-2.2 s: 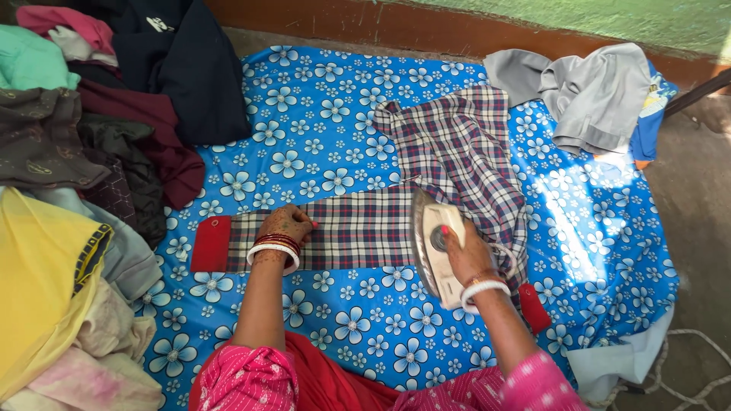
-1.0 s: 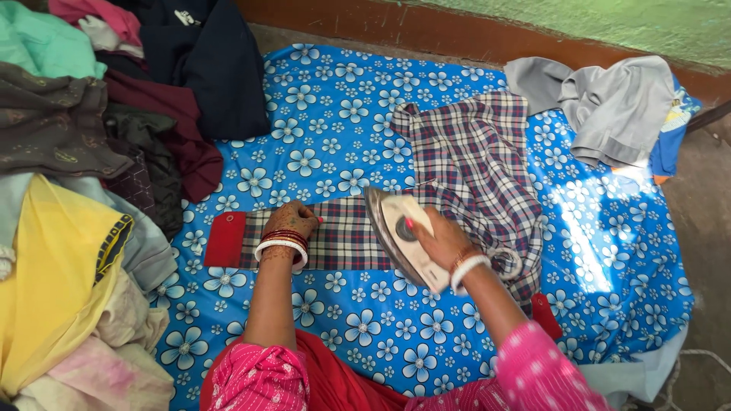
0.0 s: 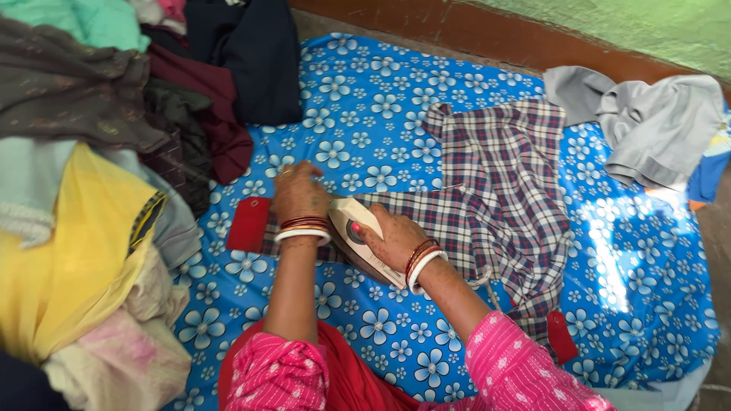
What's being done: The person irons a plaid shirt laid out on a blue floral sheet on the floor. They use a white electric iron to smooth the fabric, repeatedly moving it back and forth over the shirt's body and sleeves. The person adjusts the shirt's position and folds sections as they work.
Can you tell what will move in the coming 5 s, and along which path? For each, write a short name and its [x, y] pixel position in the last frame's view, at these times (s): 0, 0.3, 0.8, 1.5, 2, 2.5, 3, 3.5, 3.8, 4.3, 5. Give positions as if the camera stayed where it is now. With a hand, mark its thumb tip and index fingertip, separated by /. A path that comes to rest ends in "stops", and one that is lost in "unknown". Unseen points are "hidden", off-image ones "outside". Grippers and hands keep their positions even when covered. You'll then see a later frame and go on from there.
white electric iron: [365, 240] [348, 251] [330, 261] [307, 254] [336, 247] [412, 260] [455, 260] [474, 272] [469, 280] [456, 280] [443, 250]
left hand: [317, 184]/[318, 174] [292, 157]/[289, 150] [199, 152]/[192, 147] [192, 156]/[177, 147] [208, 153]/[200, 150] [370, 221]/[367, 192] [376, 234]/[366, 199] [366, 241]/[351, 205] [297, 239]/[275, 210] [268, 291]/[244, 250] [318, 226]/[285, 199]
right hand: [358, 227]/[372, 214] [346, 243]/[358, 225] [333, 257]/[339, 237] [302, 248]/[316, 232] [340, 234]/[354, 226] [417, 240]/[433, 239] [465, 242]/[475, 238] [486, 257]/[497, 254] [474, 266]/[483, 254] [463, 263]/[478, 257] [449, 235]/[460, 234]

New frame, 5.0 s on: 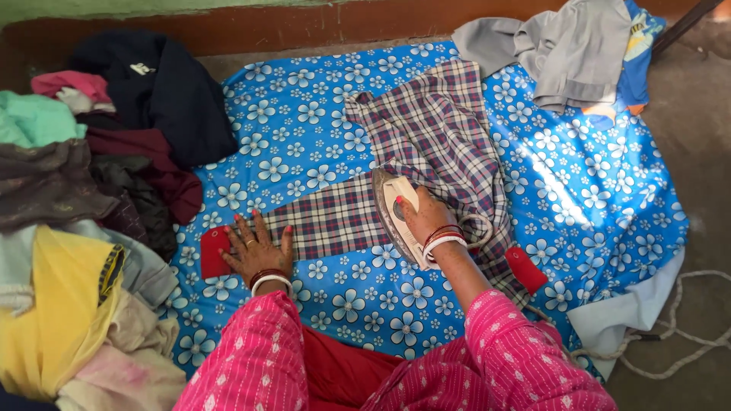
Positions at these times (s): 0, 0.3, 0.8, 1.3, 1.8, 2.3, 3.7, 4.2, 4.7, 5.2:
white electric iron: [401, 215] [383, 203] [377, 197] [353, 218] [332, 228] [328, 249] [410, 204] [444, 215] [445, 231] [409, 197]
left hand: [286, 226]/[253, 211] [286, 227]/[254, 212] [287, 225]/[252, 211] [285, 225]/[250, 209] [269, 227]/[237, 212] [246, 231]/[219, 219] [252, 227]/[217, 217] stops
right hand: [400, 199]/[414, 196] [384, 187]/[401, 183] [376, 179]/[397, 169] [348, 204]/[364, 197] [324, 221]/[337, 203] [327, 246]/[333, 227] [411, 189]/[426, 184] [448, 200]/[461, 190] [444, 220]/[452, 220] [406, 184]/[419, 178]

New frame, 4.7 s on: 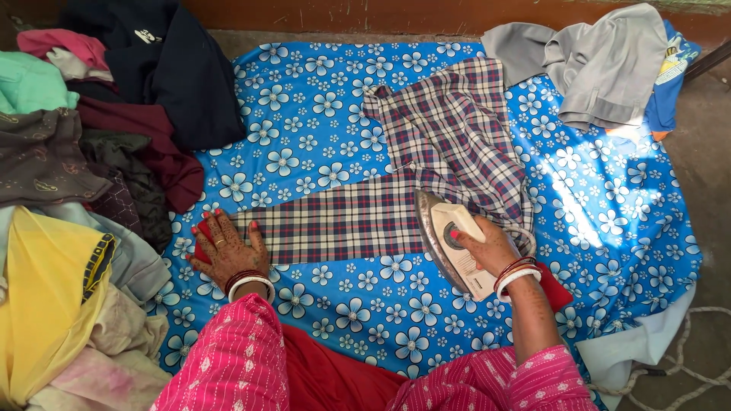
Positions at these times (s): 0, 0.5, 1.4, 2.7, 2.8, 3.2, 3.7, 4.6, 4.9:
white electric iron: [455, 244] [420, 206] [383, 241] [382, 274] [400, 274] [463, 240] [515, 238] [605, 136] [586, 168]
left hand: [251, 223]/[216, 210] [252, 223]/[218, 209] [252, 221]/[218, 209] [248, 222]/[218, 208] [245, 227]/[217, 213] [329, 228]/[308, 206] [348, 219]/[330, 187] [346, 218]/[332, 189] [345, 215]/[336, 199]
right hand: [455, 234]/[462, 233] [420, 193]/[432, 187] [378, 240]/[385, 228] [377, 273]/[385, 263] [397, 272]/[406, 265] [476, 243]/[475, 249] [536, 278]/[537, 257] [576, 173]/[603, 163] [559, 210]/[584, 199]

